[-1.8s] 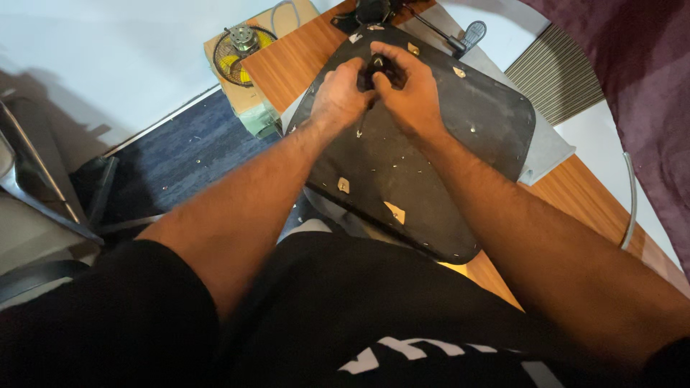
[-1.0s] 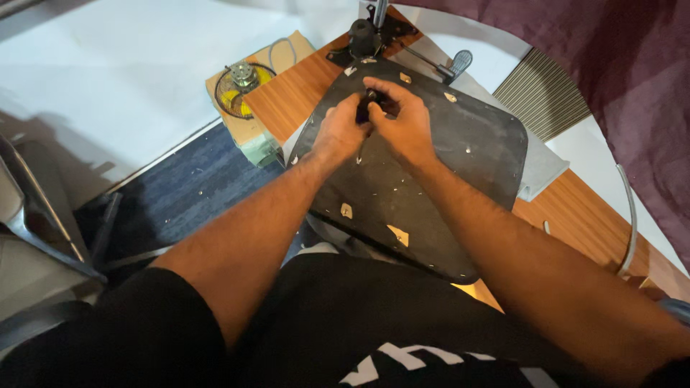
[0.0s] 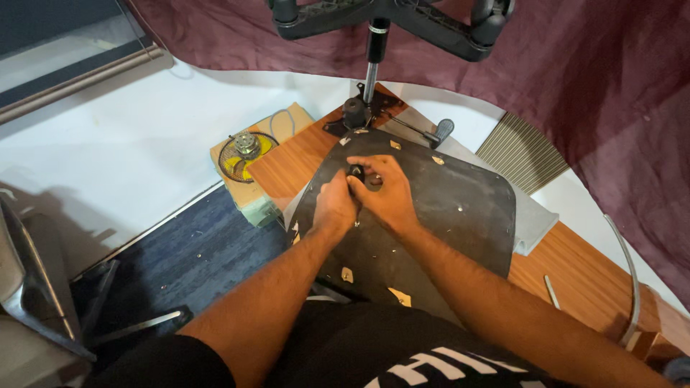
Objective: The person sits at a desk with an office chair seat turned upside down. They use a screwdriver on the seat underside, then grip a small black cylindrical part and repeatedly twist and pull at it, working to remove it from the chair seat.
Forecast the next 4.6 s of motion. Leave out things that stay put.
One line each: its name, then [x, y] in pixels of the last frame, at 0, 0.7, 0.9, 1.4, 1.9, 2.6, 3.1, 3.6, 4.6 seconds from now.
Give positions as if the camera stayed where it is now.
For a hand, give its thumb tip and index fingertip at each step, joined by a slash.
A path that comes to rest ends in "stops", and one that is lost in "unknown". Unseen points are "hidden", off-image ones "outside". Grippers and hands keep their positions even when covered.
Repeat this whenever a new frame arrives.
black-handled screwdriver: [357, 181] [358, 178] [358, 183] [365, 188] [361, 195] [368, 193] [368, 195] [364, 196] [362, 195]
left hand: [357, 188]/[349, 180] [363, 193]/[349, 174] [359, 193]/[344, 182] [361, 199]/[350, 192] [363, 226]/[359, 220] [368, 230]/[359, 226] [368, 230]/[359, 224] [367, 226]/[358, 226] [362, 229]/[357, 225]
right hand: [354, 181]/[353, 159] [359, 173]/[359, 152] [353, 182]/[354, 159] [360, 190]/[364, 168] [355, 197]/[356, 170] [362, 189]/[359, 160] [366, 191]/[363, 162] [361, 192]/[358, 164] [360, 193]/[362, 162]

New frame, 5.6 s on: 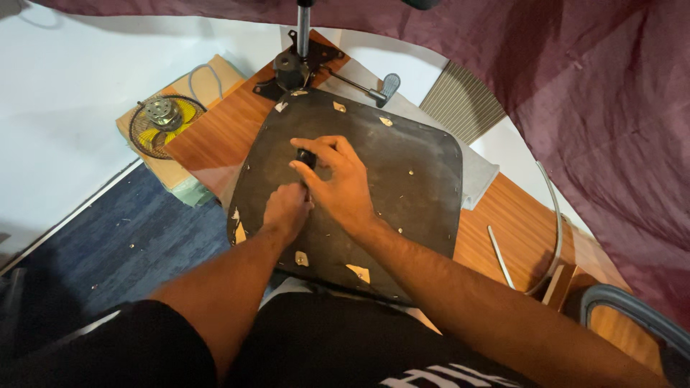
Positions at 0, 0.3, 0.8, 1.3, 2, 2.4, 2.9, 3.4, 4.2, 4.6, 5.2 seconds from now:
black-handled screwdriver: [305, 168] [312, 166] [347, 152] [358, 188] [329, 238] [321, 259] [321, 262] [316, 245] [307, 235] [305, 236] [297, 224]
long silver screw: hidden hidden [320, 189] [334, 191] stops
left hand: [312, 205]/[305, 201] [318, 203]/[308, 197] [317, 190]/[314, 186] [302, 231]/[303, 221] [293, 284]/[304, 252] [313, 281]/[308, 255] [317, 281]/[310, 254] [314, 257]/[300, 243] [311, 237]/[305, 228] [315, 233]/[306, 222] [304, 227]/[287, 218]
right hand: [298, 168]/[298, 139] [307, 168]/[307, 136] [347, 138]/[356, 116] [352, 183]/[361, 159] [326, 238]/[340, 215] [316, 277]/[331, 262] [315, 277]/[328, 262] [304, 248]/[316, 231] [299, 241]/[303, 215] [306, 234]/[304, 210] [292, 231]/[287, 205]

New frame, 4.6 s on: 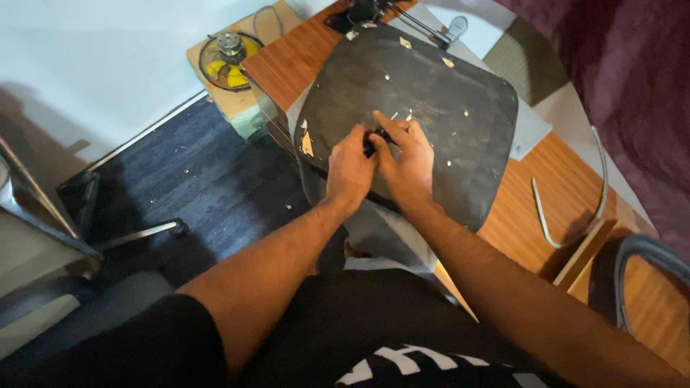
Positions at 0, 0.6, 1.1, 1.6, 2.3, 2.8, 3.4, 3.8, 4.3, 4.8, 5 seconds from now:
black-handled screwdriver: [371, 143] [364, 134] [359, 135] [360, 135] [363, 140] [369, 141] [372, 137] [369, 139] [366, 133] [370, 132] [366, 139]
left hand: [379, 144]/[371, 135] [367, 141]/[352, 131] [362, 142]/[348, 133] [362, 140]/[352, 129] [363, 147]/[350, 140] [366, 148]/[359, 136] [367, 157]/[363, 142] [369, 155]/[361, 137] [368, 148]/[359, 135] [368, 149]/[365, 136] [363, 144]/[359, 139]
right hand: [374, 139]/[377, 114] [361, 136]/[361, 109] [356, 138]/[359, 110] [359, 137]/[357, 109] [358, 140]/[359, 118] [364, 142]/[364, 121] [370, 140]/[370, 110] [365, 142]/[369, 114] [368, 138]/[370, 108] [368, 135]/[373, 104] [363, 138]/[368, 111]

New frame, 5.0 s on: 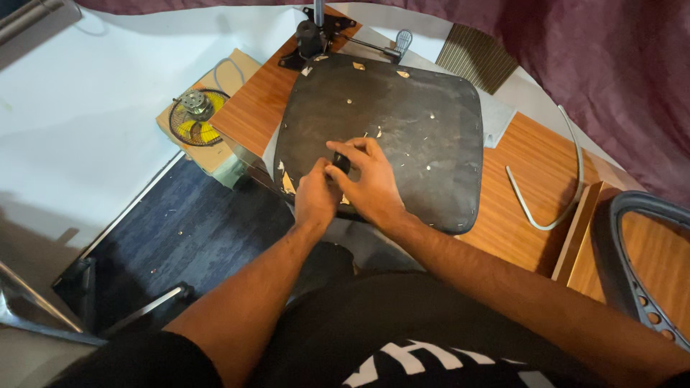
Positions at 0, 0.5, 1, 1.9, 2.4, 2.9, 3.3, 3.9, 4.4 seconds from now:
black-handled screwdriver: [339, 168] [340, 165] [343, 167] [348, 154] [347, 154] [351, 155] [351, 156] [351, 153] [346, 151]
left hand: [338, 173]/[332, 168] [342, 176]/[336, 169] [342, 172]/[335, 167] [343, 169]/[346, 163] [351, 173]/[348, 153] [356, 170]/[341, 158] [355, 168]/[337, 160] [354, 166]/[343, 155] [352, 163]/[339, 156]
right hand: [334, 170]/[332, 144] [338, 171]/[337, 143] [335, 169]/[334, 145] [343, 161]/[343, 140] [340, 158]/[340, 134] [350, 156]/[349, 131] [347, 158]/[349, 131] [346, 155]/[348, 124] [347, 152]/[343, 123]

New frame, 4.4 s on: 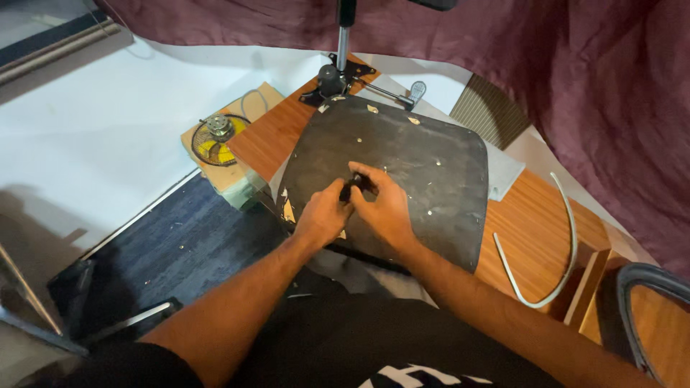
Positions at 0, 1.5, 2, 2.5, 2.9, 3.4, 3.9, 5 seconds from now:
left hand: [357, 201]/[345, 192] [355, 203]/[352, 191] [355, 203]/[351, 188] [360, 210]/[350, 199] [358, 209]/[346, 195] [361, 208]/[352, 192] [359, 211]/[357, 194] [358, 209]/[365, 200]
right hand: [352, 189]/[351, 162] [344, 194]/[350, 169] [346, 195]/[349, 171] [353, 196]/[358, 174] [346, 193]/[349, 170] [352, 193]/[358, 169] stops

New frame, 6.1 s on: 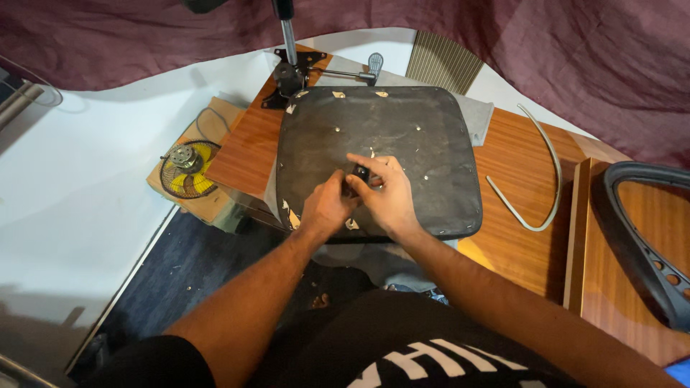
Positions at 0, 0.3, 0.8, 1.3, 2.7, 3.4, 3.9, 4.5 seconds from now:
left hand: [359, 196]/[345, 187] [357, 196]/[349, 187] [362, 201]/[350, 193] [363, 202]/[352, 191] [365, 192]/[354, 175] [363, 200]/[349, 189] [364, 195]/[350, 179] [361, 200]/[351, 188]

